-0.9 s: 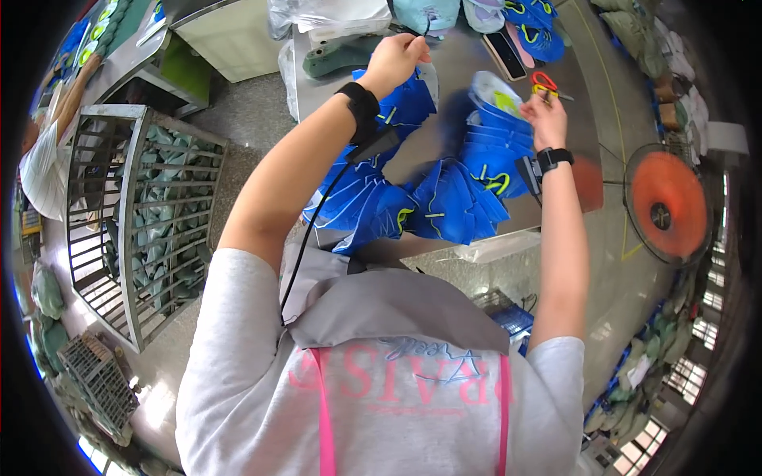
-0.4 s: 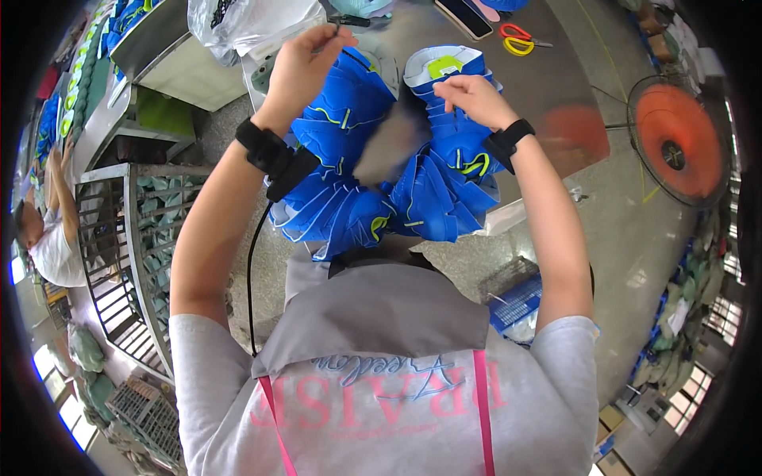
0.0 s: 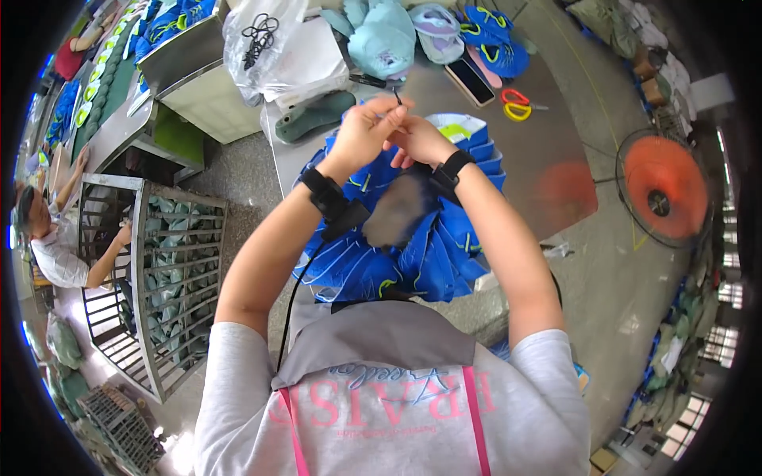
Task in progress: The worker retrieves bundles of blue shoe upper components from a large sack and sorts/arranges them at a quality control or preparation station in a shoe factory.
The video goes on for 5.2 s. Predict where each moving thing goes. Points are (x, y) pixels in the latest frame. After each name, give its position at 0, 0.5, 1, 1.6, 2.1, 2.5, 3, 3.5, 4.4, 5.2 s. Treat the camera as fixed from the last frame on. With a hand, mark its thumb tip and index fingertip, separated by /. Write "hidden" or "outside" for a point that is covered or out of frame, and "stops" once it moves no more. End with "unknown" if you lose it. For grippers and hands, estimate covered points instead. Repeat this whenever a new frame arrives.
thin black cord: (398, 98) (374, 95) (402, 195) (419, 259) (430, 239) (429, 202) (429, 202) (429, 202) hidden hidden
stack of blue shoe uppers: (458, 226) (458, 226) (471, 230) (494, 213) (501, 210) (510, 215) (502, 205) (493, 212) (212, 150) (123, 167)
stack of blue shoe uppers: (355, 202) (341, 209) (349, 198) (344, 186) stops
left hand: (403, 115)/(408, 110) (384, 162)/(383, 135) (347, 133)/(344, 118) (386, 261)/(390, 251) (414, 212)/(413, 198) (433, 129)/(432, 98) (535, 163)/(528, 126) (495, 197)/(516, 177) (223, 185)/(177, 129) (138, 186)/(127, 171)
right hand: (383, 141)/(383, 122) (430, 4)/(420, 32) (424, 306)/(416, 256) (450, 271)/(447, 236) (465, 267)/(459, 243) (452, 274)/(475, 252) (454, 267)/(485, 259) (457, 264)/(488, 267) (272, 301)/(262, 269) (167, 229)/(142, 203)

